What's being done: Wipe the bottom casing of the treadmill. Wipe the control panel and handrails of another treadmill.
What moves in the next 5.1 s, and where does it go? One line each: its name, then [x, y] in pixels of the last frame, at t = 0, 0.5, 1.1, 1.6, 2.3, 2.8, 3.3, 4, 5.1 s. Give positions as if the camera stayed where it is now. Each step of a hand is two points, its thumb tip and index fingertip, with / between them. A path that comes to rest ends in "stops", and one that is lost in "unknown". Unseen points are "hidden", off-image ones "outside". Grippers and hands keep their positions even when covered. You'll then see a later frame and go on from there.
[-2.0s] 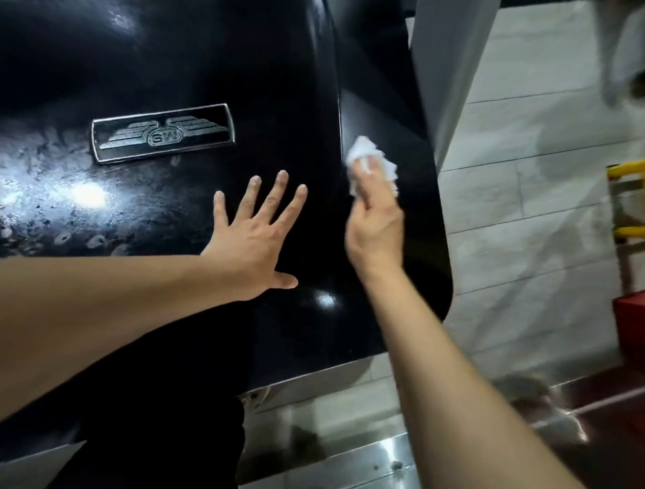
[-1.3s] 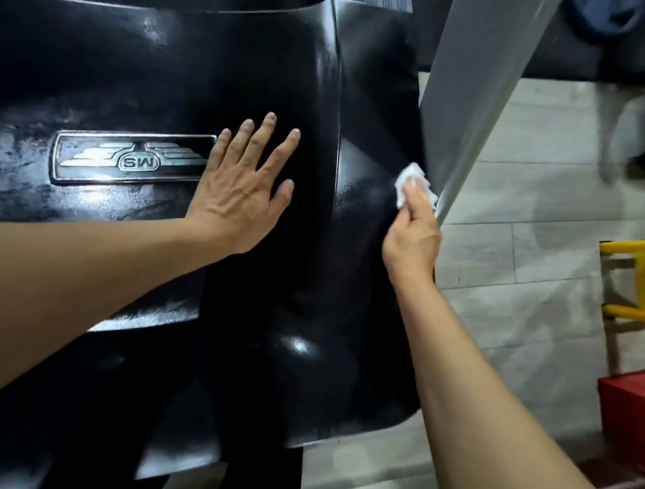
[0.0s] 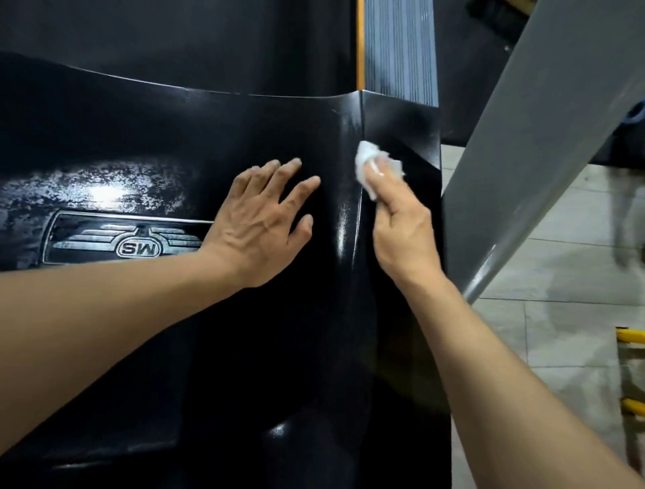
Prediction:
white cleaning wipe: [375, 165] [400, 118] [332, 102] [430, 154] [385, 167] [454, 392] outside hidden hidden
left hand: [308, 218]/[307, 181] [303, 215]/[309, 174] [303, 216]/[309, 174] [303, 215]/[310, 174] [306, 216]/[313, 175] [329, 393]/[362, 344] outside/[315, 455] unknown
right hand: [385, 200]/[365, 168] [398, 137]/[379, 125] [332, 124]/[314, 126] [421, 181]/[418, 153] [382, 192]/[368, 170] [435, 427]/[439, 386] outside unknown

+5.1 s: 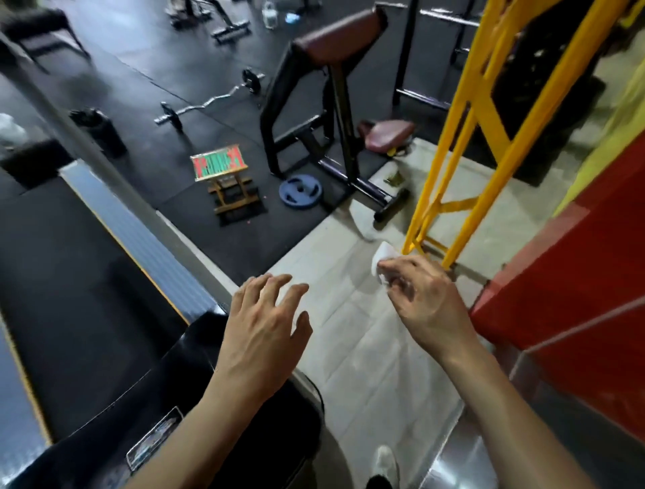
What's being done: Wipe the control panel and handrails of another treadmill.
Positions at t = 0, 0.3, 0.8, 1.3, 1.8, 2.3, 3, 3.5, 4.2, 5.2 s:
white cleaning wipe: [385, 260] [375, 192] [299, 93] [211, 56] [98, 9] outside outside outside hidden hidden
left hand: [301, 314]/[298, 290] [309, 256]/[299, 242] [271, 135]/[259, 135] [189, 87]/[176, 90] [110, 29]/[90, 34] outside outside outside outside outside
right hand: [397, 288]/[382, 269] [386, 216]/[372, 200] [308, 110]/[296, 96] [222, 68]/[211, 59] [114, 20]/[96, 10] outside outside outside unknown

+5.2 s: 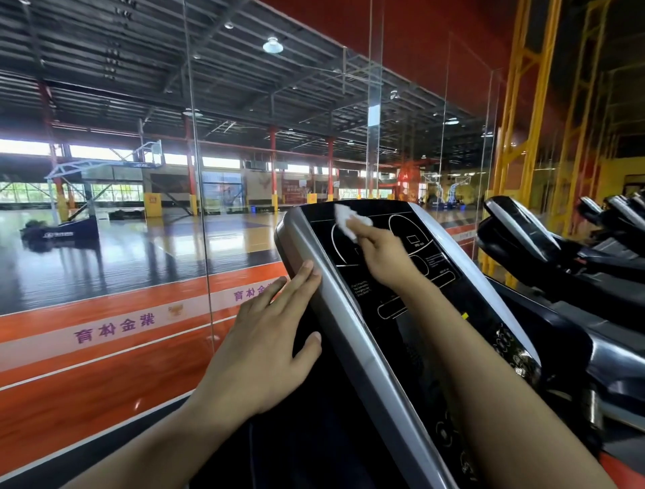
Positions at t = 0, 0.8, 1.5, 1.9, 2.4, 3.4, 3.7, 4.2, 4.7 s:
white cleaning wipe: [349, 220] [330, 239] [392, 260] [395, 270] [433, 296] [425, 353] [416, 356] [400, 363] [477, 388]
left hand: [319, 333]/[316, 262] [318, 325]/[316, 262] [316, 332]/[315, 266] [314, 330]/[316, 267] [311, 332]/[315, 268] [334, 360]/[355, 303] [332, 361]/[356, 302] [334, 364]/[355, 304] [356, 380]/[354, 310]
right hand: [366, 237]/[349, 220] [348, 269]/[324, 246] [402, 287]/[382, 263] [411, 294]/[392, 272] [445, 324]/[426, 295] [450, 383]/[431, 371] [466, 331]/[461, 318] [421, 401]/[396, 379] [495, 423]/[472, 384]

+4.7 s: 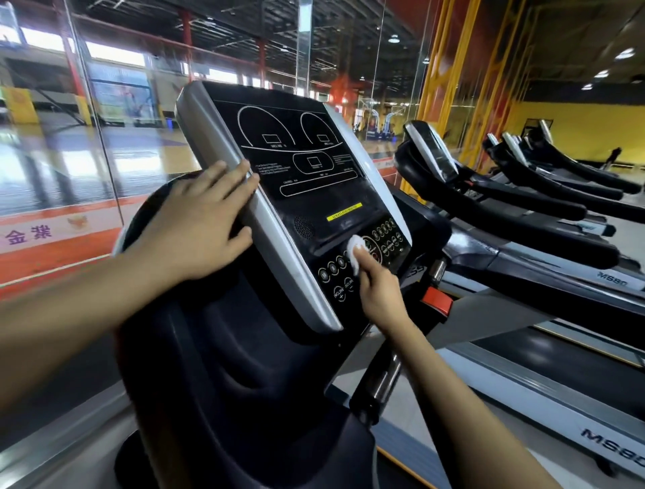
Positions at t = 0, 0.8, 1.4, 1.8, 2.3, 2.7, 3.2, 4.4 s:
white cleaning wipe: [356, 250] [351, 241] [313, 266] [370, 270] [397, 256] [333, 319] [272, 231] [328, 313]
left hand: [251, 228]/[254, 181] [266, 272]/[277, 206] [264, 271]/[277, 205] [267, 278]/[289, 223] [271, 280]/[289, 226] [263, 276]/[290, 225] [210, 229]/[204, 208] [179, 229]/[181, 199]
right hand: [364, 272]/[353, 248] [356, 266]/[345, 244] [330, 295]/[311, 269] [372, 290]/[363, 270] [385, 281]/[382, 270] [340, 341]/[328, 306] [279, 239]/[271, 206] [335, 341]/[321, 297]

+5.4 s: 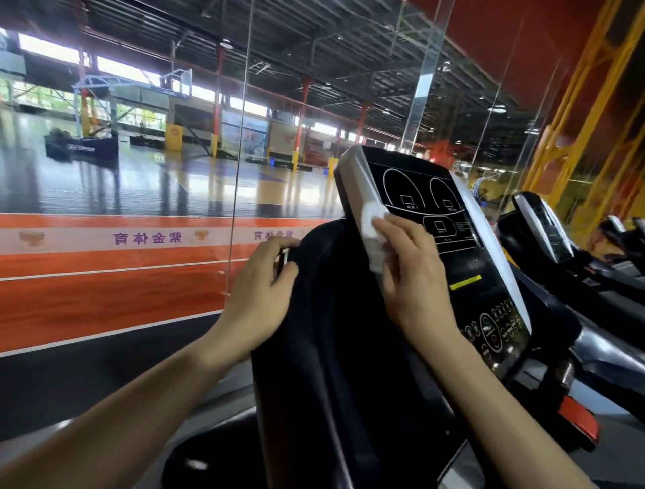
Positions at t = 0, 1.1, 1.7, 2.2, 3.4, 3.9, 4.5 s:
white cleaning wipe: [374, 232] [248, 276] [252, 264] [253, 338] [305, 350] [332, 295] [333, 256]
left hand: [293, 262]/[298, 247] [226, 305]/[232, 280] [228, 305]/[253, 294] [228, 290]/[248, 275] [292, 298]/[306, 265] [294, 301]/[311, 269] [296, 303]/[315, 270]
right hand: [388, 254]/[377, 222] [249, 275]/[252, 284] [247, 288]/[247, 276] [227, 393]/[247, 356] [318, 326]/[309, 327] [323, 324]/[317, 293] [325, 287]/[324, 257]

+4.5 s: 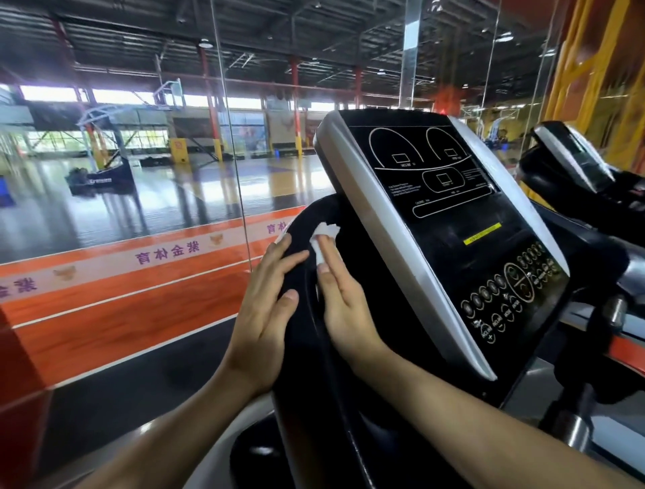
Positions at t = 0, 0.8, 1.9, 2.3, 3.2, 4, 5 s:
white cleaning wipe: [324, 235] [351, 266] [371, 320] [378, 341] [426, 487] [425, 387] [567, 381]
left hand: [291, 290]/[307, 252] [294, 292]/[310, 254] [286, 292]/[305, 254] [288, 291]/[308, 255] [288, 292]/[305, 257] [287, 289]/[303, 255] [459, 445]/[422, 432]
right hand: [322, 269]/[316, 238] [345, 295]/[345, 259] [369, 355]/[366, 310] [385, 375]/[373, 327] [387, 450]/outside [435, 434]/[448, 418] [590, 401]/[563, 386]

